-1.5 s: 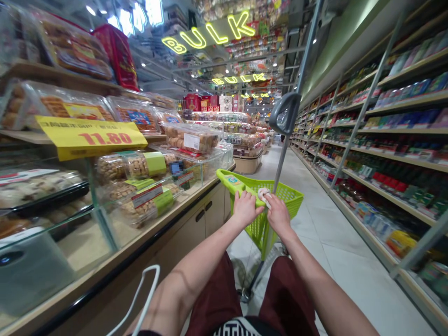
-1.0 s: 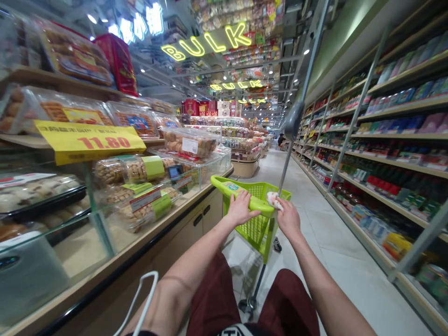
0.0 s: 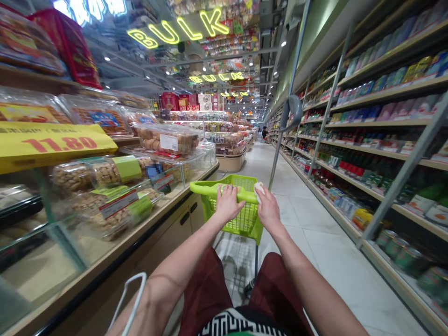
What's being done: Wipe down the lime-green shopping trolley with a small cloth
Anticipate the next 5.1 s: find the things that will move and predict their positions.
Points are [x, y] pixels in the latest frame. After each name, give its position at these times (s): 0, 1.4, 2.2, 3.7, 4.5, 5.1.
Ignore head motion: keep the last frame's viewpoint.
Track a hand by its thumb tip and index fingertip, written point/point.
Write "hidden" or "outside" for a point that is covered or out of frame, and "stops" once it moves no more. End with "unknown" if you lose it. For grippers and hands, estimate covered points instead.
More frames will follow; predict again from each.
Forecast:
lime-green shopping trolley: [233, 205] [237, 207] [245, 204] [245, 204] [251, 205] [246, 205]
left hand: [244, 200]/[237, 188] [233, 196]/[226, 186] [238, 205]/[236, 191] [232, 205]/[230, 190] [244, 210]/[241, 193] [241, 211]/[237, 194]

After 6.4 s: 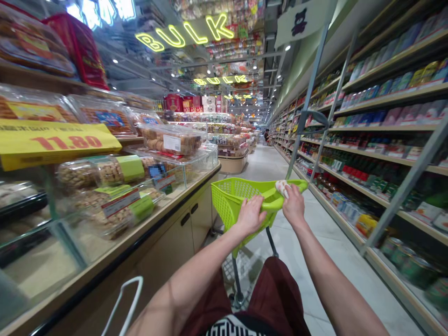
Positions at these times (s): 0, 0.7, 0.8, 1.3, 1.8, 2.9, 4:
small white cloth: [281, 187] [286, 197] [294, 196] [286, 196] [291, 191] [291, 194] [264, 199]
left hand: [265, 211]/[263, 198] [282, 209]/[272, 201] [281, 209]/[273, 200] [276, 217]/[270, 200] [270, 214]/[267, 199] [247, 218]/[244, 203] [236, 218]/[232, 204]
right hand: [287, 198]/[284, 185] [293, 210]/[286, 197] [300, 210]/[293, 197] [293, 209]/[287, 197] [295, 202]/[289, 191] [293, 205]/[289, 193] [269, 206]/[265, 198]

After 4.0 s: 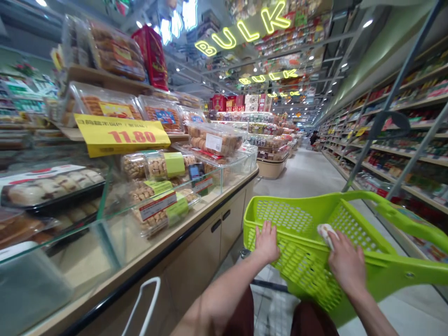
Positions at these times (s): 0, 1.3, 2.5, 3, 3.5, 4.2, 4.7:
lime-green shopping trolley: [315, 245] [299, 219] [300, 229] [292, 227] [286, 221] [286, 221] [317, 220]
small white cloth: [326, 233] [307, 225] hidden hidden [285, 222] [283, 222] [282, 206]
left hand: [279, 249]/[274, 226] [267, 238]/[267, 217] [266, 243]/[262, 220] [274, 251]/[268, 230] [293, 226]/[281, 222] [292, 232]/[285, 219] [283, 214]/[285, 205]
right hand: [335, 249]/[327, 233] [306, 239]/[303, 222] unknown

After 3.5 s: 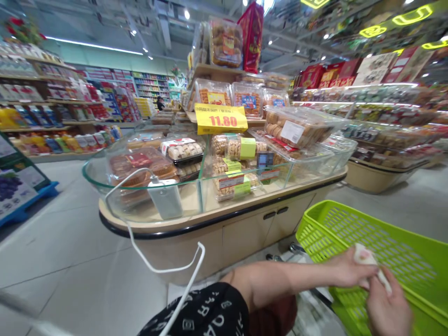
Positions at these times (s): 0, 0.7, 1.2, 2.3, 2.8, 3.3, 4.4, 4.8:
lime-green shopping trolley: [371, 261] [371, 261] outside outside outside [435, 293] [442, 299] [439, 297]
small white cloth: [367, 260] [363, 258] [371, 238] hidden hidden hidden hidden hidden
left hand: [382, 275]/[360, 257] [376, 279]/[368, 257] [368, 249]/[378, 239] [326, 232]/[334, 227] [331, 236]/[341, 230] [335, 239]/[348, 233] [319, 224]/[325, 218] [348, 251]/[364, 246]

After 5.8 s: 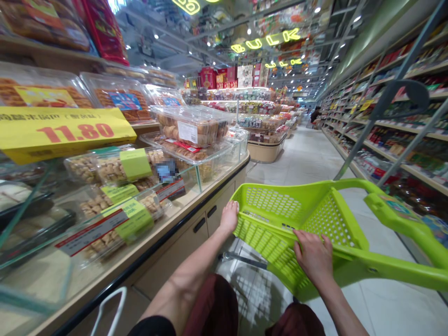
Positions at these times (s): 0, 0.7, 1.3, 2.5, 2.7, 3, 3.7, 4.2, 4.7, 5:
lime-green shopping trolley: [302, 230] [301, 229] [300, 225] [298, 222] [298, 221] [294, 219] [294, 221] [298, 224] [302, 228] [301, 231]
small white cloth: hidden hidden [258, 213] [282, 224] [278, 219] [285, 226] [361, 242] [354, 240] [265, 218] [265, 220]
left hand: [237, 210]/[239, 204] [244, 215]/[247, 205] [251, 222]/[257, 209] [283, 242]/[280, 216] [270, 245]/[270, 220] [267, 241]/[269, 220] [265, 241]/[270, 220] [258, 236]/[259, 214] [247, 237]/[250, 216] [244, 236]/[249, 217]
right hand: [298, 240]/[294, 231] [299, 240]/[295, 232] [302, 247]/[294, 233] [283, 233]/[281, 223] [275, 233]/[272, 222] [288, 234]/[282, 226] [370, 260]/[353, 241] [362, 261]/[346, 238] [271, 230]/[263, 219] [270, 231]/[261, 219]

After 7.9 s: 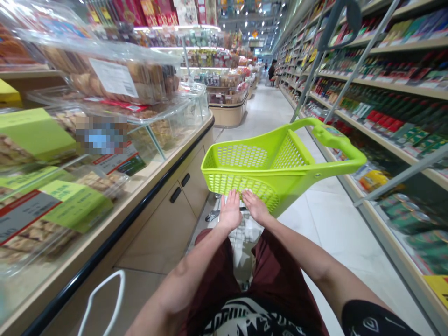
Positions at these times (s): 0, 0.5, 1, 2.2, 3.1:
small white cloth: [245, 194] [255, 191] [265, 187] [296, 195] [307, 168]
left hand: [238, 211]/[238, 192] [250, 212]/[250, 192] unknown
right hand: [246, 202]/[240, 195] [257, 202]/[250, 194] [268, 200]/[261, 192] [301, 209]/[291, 197] [307, 184]/[301, 168]

